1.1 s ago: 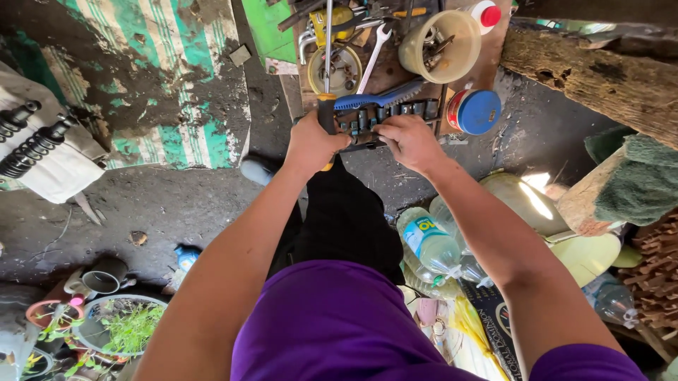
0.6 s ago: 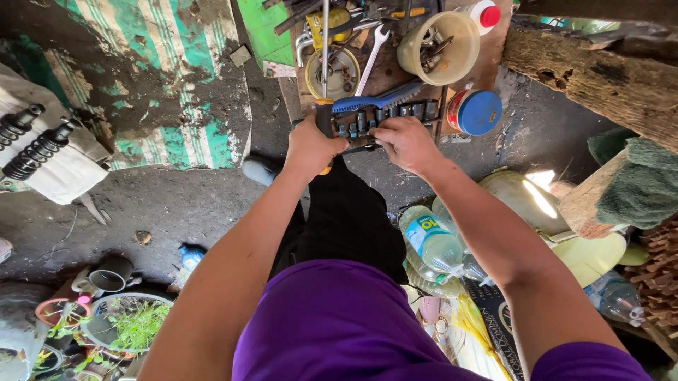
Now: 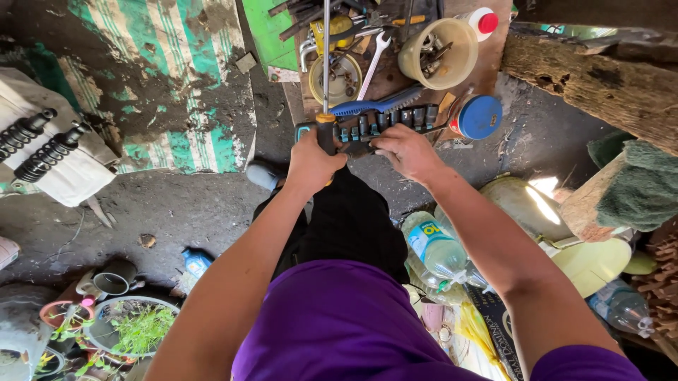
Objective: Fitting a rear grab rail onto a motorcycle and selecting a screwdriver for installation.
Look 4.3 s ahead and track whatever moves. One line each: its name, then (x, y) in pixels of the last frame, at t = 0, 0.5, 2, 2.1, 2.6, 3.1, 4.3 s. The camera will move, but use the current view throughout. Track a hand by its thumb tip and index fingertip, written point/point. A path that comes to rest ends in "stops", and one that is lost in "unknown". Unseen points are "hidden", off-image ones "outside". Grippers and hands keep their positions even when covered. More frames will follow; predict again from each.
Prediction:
long screwdriver with black and orange handle: (326, 80) (266, 119) outside outside outside outside outside
dark metal T-handle socket wrench: (429, 131) (421, 153) outside outside outside outside outside
left hand: (340, 156)/(334, 147) (313, 200)/(303, 188) outside outside outside outside outside
right hand: (374, 151)/(373, 146) (359, 181)/(353, 174) outside outside outside outside outside

